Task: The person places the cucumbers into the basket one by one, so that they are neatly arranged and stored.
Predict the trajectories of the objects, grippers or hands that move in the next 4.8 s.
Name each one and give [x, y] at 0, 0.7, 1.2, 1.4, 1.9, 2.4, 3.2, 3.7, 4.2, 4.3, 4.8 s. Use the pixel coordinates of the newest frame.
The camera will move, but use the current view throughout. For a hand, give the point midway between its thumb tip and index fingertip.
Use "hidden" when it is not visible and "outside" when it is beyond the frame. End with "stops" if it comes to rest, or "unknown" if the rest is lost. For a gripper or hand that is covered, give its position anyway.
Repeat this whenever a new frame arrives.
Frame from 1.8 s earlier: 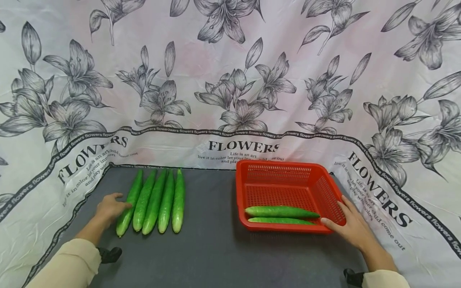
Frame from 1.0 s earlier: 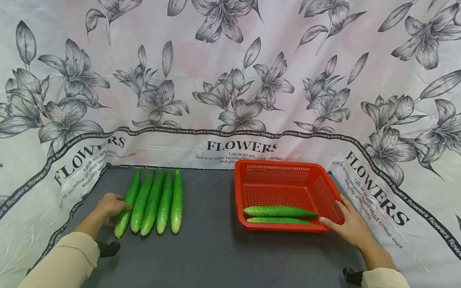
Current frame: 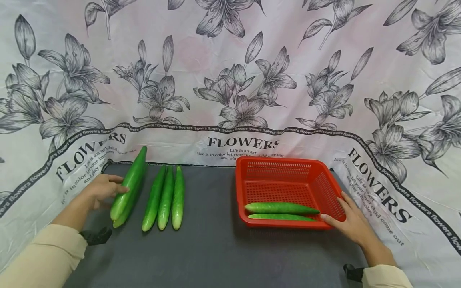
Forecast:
green cucumber: [130, 184] [152, 174] [174, 169] [183, 166] [210, 162] [236, 159] [276, 169] [285, 180] [285, 188] [285, 189] [286, 198]
left hand: [133, 184] [153, 172] [175, 170] [185, 168] [209, 164] [234, 162] [272, 172] [279, 183] [277, 186] [277, 188] [281, 195]

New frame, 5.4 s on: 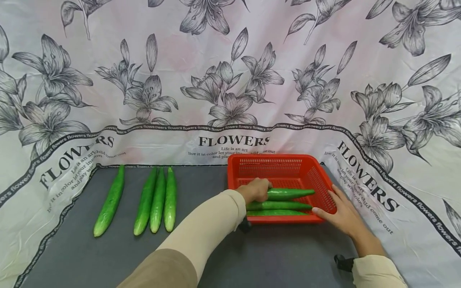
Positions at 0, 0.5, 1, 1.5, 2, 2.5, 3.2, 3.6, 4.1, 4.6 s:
green cucumber: [278, 194] [273, 192] [272, 191] [269, 191] stops
left hand: [272, 192] [269, 193] [276, 192] [281, 184] [284, 181] [267, 175] [228, 170] [203, 167] [178, 165] [154, 165]

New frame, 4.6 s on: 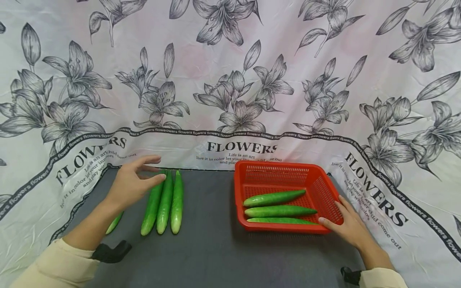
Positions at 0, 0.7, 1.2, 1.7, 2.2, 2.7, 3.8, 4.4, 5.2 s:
green cucumber: [114, 223] [114, 223] [114, 223] [114, 223] [114, 223] [116, 198] [124, 191] [137, 186] [170, 183]
left hand: [168, 166] [144, 171] [129, 178] [121, 191] [122, 197] [124, 201] [134, 191] [149, 184] [172, 182]

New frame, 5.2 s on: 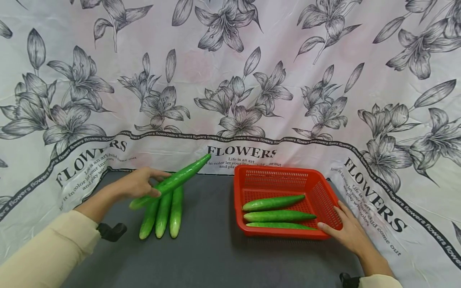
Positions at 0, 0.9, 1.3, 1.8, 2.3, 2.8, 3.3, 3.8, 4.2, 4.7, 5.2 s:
green cucumber: [171, 183] [207, 176] [223, 175] [241, 172] [259, 176] [275, 183] [281, 193] [279, 202] [278, 205] stops
left hand: [171, 185] [205, 177] [220, 176] [237, 173] [255, 178] [272, 185] [274, 194] [275, 200] [275, 203] [272, 201] [274, 195]

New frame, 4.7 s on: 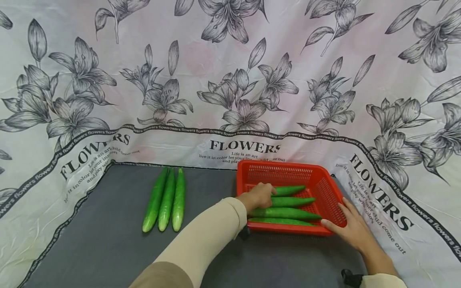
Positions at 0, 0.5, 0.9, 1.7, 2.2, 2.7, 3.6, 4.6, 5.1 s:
left hand: [276, 197] [277, 191] [283, 183] [282, 178] [265, 170] [240, 167] [203, 165] [177, 170] [170, 175]

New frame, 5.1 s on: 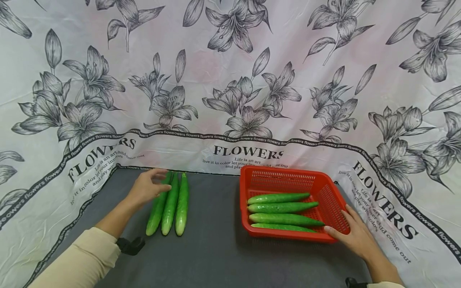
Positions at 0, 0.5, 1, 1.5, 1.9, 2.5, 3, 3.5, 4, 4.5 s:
green cucumber: [158, 206] [158, 206] [158, 206] [158, 206] [158, 206] [156, 205] [153, 201] [161, 190] [179, 184] [200, 178]
left hand: [175, 178] [168, 184] [164, 188] [163, 196] [163, 196] [163, 198] [160, 195] [167, 183] [186, 178] [205, 173]

